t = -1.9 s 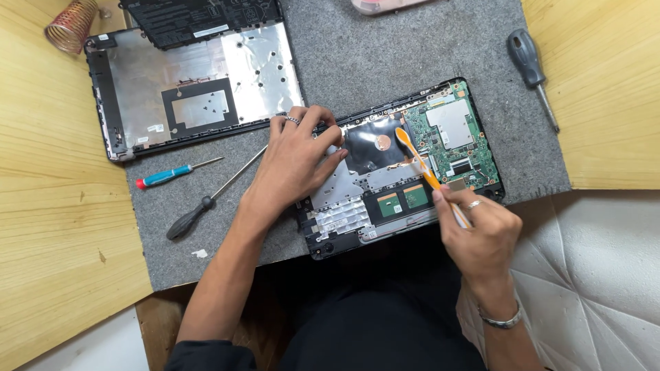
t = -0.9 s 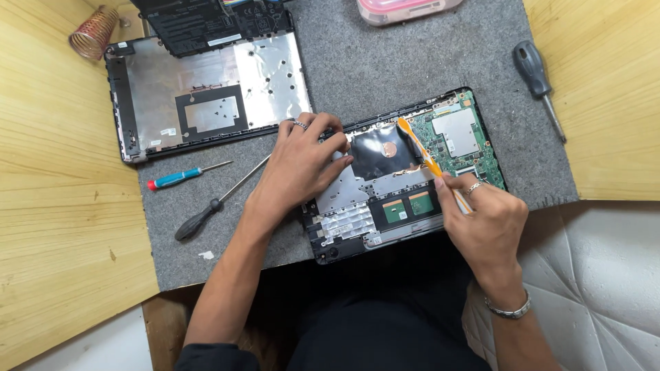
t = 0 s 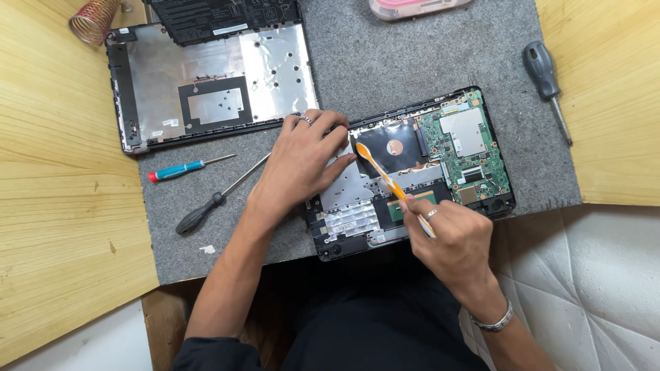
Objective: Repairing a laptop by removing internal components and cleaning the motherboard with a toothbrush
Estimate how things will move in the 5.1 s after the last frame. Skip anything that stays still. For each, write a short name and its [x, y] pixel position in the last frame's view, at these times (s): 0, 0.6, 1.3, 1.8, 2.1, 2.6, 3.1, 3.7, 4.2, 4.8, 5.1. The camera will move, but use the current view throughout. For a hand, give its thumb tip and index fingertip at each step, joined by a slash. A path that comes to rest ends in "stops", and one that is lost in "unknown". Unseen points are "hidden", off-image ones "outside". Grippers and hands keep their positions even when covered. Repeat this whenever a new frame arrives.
orange and white toothbrush: [395, 189] [391, 178] [394, 198] [391, 193] [405, 214] [415, 159] [443, 136] [406, 177] [401, 211] [484, 133] [476, 138]
left hand: [347, 157]/[340, 149] [345, 154]/[345, 143] [343, 152]/[342, 148] [343, 149]/[341, 149] [343, 150]/[342, 148] [345, 149]/[354, 134] [348, 150]/[348, 148] [348, 153]/[341, 152] [351, 152]/[341, 147] [377, 171]/[365, 141] [380, 173]/[363, 144]
right hand: [412, 202]/[415, 209] [406, 191]/[410, 200] [408, 213]/[411, 220] [403, 209]/[407, 215] [417, 227]/[421, 232] [430, 172]/[434, 169] [460, 136]/[459, 130] [426, 183]/[434, 191] [420, 214]/[434, 228] [491, 158]/[498, 160] [486, 160]/[491, 162]

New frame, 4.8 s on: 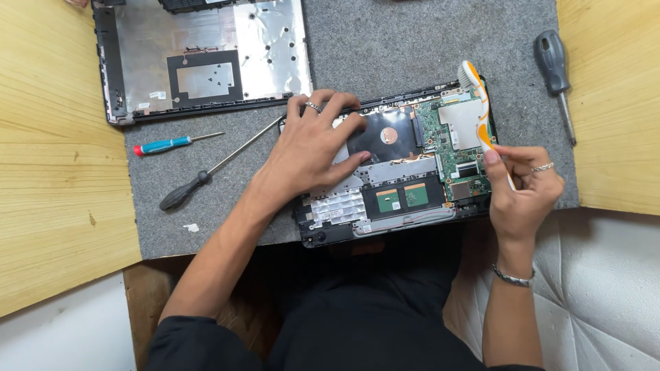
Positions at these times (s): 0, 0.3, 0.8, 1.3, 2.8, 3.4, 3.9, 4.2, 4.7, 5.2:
orange and white toothbrush: [485, 126] [476, 131] [476, 131] [473, 130] [263, 165] [273, 183] [285, 200] [284, 197] [291, 207] [283, 199]
left hand: [369, 158]/[359, 126] [372, 161]/[357, 129] [370, 150]/[353, 135] [366, 145]/[354, 134] [257, 189]/[254, 192] [272, 211]/[268, 212] [283, 224]/[278, 226] [280, 219]/[274, 223] [286, 231]/[279, 234] [280, 221]/[275, 224]
right hand: [489, 153]/[496, 155] [484, 154]/[490, 157] [485, 154]/[490, 156] [482, 151]/[486, 152] [417, 101]/[420, 90] [407, 88]/[422, 83] [412, 80]/[427, 77] stops

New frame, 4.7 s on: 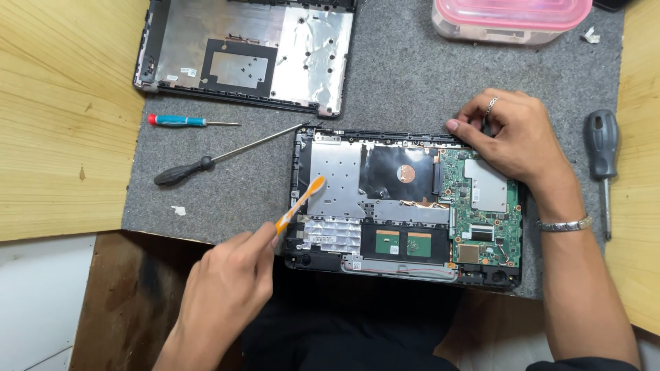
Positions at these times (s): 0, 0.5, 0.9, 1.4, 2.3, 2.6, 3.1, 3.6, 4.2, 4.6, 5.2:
orange and white toothbrush: [284, 221] [278, 210] [273, 211] [268, 214] [290, 176] [288, 172] [284, 172] [285, 215] [263, 179] [264, 181] [269, 180]
left hand: [272, 244]/[263, 246] [267, 231]/[262, 233] [262, 231]/[263, 217] [257, 225]/[258, 221] [266, 195]/[276, 177] [267, 190]/[273, 175] [268, 189]/[273, 171] [270, 224]/[269, 213] [252, 200]/[252, 191] [256, 200]/[254, 196] [261, 202]/[259, 193]
right hand: [448, 124]/[463, 126] [448, 126]/[461, 126] [447, 126]/[461, 126] [449, 120]/[463, 122] [451, 116]/[464, 119] [454, 117]/[465, 120] [450, 121]/[462, 123] [451, 120]/[462, 121] [454, 117]/[464, 118] [459, 118]/[468, 118] [464, 115]/[474, 114]

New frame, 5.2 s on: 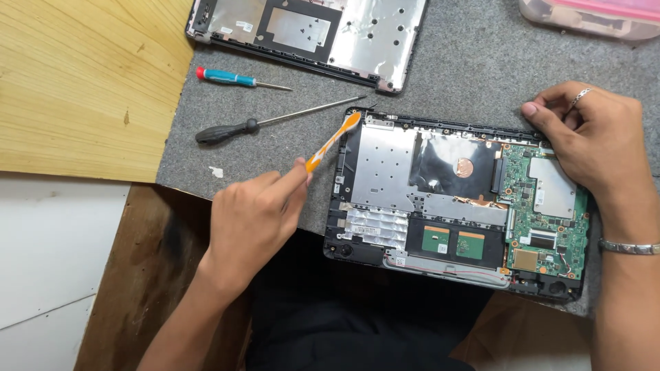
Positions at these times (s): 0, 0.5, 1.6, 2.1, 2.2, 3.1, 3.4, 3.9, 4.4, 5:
orange and white toothbrush: [313, 162] [295, 202] [305, 179] [306, 191] [311, 159] [315, 248] [307, 182] [302, 255] [291, 240] [303, 238]
left hand: [303, 184]/[301, 174] [284, 223]/[289, 203] [293, 197]/[297, 175] [295, 206]/[298, 186] [300, 184]/[301, 164] [302, 263]/[305, 239] [298, 200]/[300, 179] [288, 273]/[295, 245] [274, 262]/[283, 237] [282, 254]/[294, 232]
right hand: [526, 107]/[537, 108] [526, 105]/[534, 107] [536, 102]/[546, 107] [537, 102]/[547, 107] [534, 101]/[543, 106] [538, 102]/[551, 106] [538, 103]/[550, 105] [538, 104]/[549, 104] [536, 106]/[545, 111] [538, 104]/[550, 108]

